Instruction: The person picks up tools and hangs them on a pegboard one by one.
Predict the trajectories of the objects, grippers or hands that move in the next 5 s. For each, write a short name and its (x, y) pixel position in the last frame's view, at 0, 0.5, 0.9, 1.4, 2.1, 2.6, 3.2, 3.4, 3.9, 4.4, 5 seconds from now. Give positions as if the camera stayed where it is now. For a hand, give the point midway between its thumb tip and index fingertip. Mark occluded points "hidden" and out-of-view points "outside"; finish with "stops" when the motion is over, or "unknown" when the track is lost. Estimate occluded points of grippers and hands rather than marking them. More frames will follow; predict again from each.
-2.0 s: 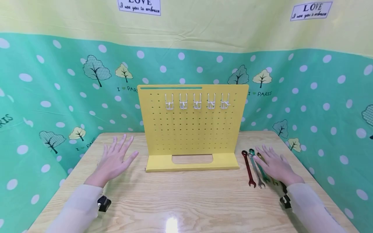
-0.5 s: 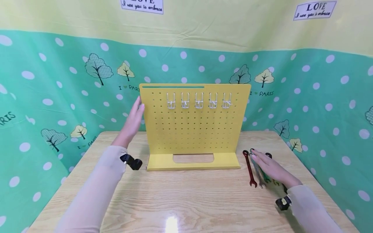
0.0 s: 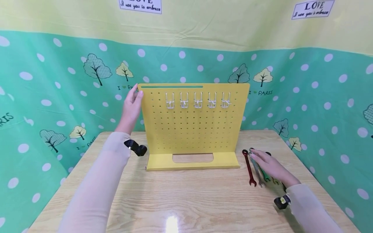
red wrench: (249, 168) (249, 168) (249, 168) (249, 168) (248, 166) (248, 166) (251, 166) (251, 165) (252, 159) (244, 153) (222, 145)
right hand: (251, 153) (250, 157) (249, 163) (248, 166) (248, 167) (248, 167) (248, 166) (249, 165) (249, 159) (241, 152) (218, 146)

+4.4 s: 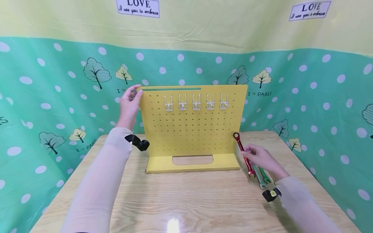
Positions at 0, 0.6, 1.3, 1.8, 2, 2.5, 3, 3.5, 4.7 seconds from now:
red wrench: (244, 154) (221, 147) (193, 136) (179, 128) (177, 128) (175, 127) (173, 125) (172, 124) (170, 122)
right hand: (241, 154) (218, 147) (190, 137) (175, 129) (172, 128) (171, 127) (170, 125) (169, 124) (182, 129)

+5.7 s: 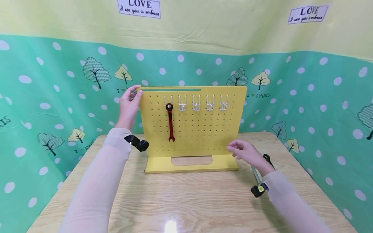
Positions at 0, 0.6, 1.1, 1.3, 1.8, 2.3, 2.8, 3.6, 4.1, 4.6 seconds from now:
silver wrench: (255, 172) (255, 172) (255, 172) (255, 172) (254, 171) (254, 169) (255, 170) (253, 166) (247, 159) (231, 150)
right hand: (227, 148) (248, 161) (253, 167) (252, 168) (251, 170) (252, 170) (252, 168) (251, 163) (244, 156) (228, 149)

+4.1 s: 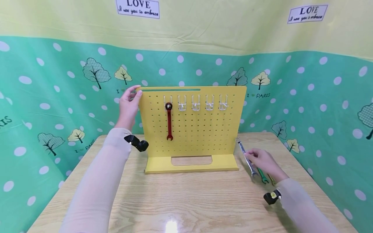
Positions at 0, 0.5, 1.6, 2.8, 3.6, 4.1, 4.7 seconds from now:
silver wrench: (247, 159) (230, 150) (193, 132) (184, 125) (182, 123) stops
right hand: (244, 156) (228, 149) (189, 131) (181, 125) (182, 123) (188, 127) (210, 138)

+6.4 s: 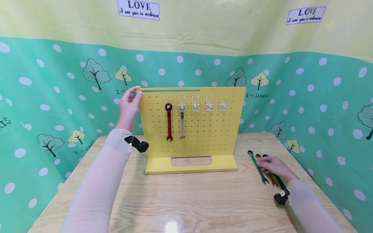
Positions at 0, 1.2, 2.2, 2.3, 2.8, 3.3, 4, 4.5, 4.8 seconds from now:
green wrench: (258, 167) (258, 166) (260, 167) (260, 168) (256, 164) (248, 156) (225, 143) (209, 132) (203, 128)
right hand: (257, 163) (255, 167) (257, 164) (257, 164) (252, 162) (244, 154) (222, 141) (205, 130) (199, 125)

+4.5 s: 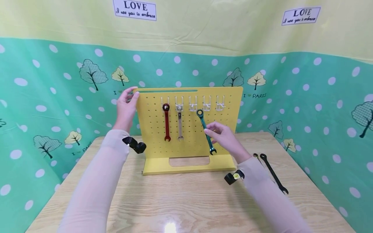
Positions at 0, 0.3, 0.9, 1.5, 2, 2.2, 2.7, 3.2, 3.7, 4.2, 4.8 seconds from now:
green wrench: (206, 132) (200, 128) (197, 127) (195, 125) (196, 124) (194, 123) stops
right hand: (203, 130) (197, 125) (193, 125) (192, 125) (193, 124) (193, 123) (195, 127) (203, 132) (218, 141) (238, 149) (257, 158)

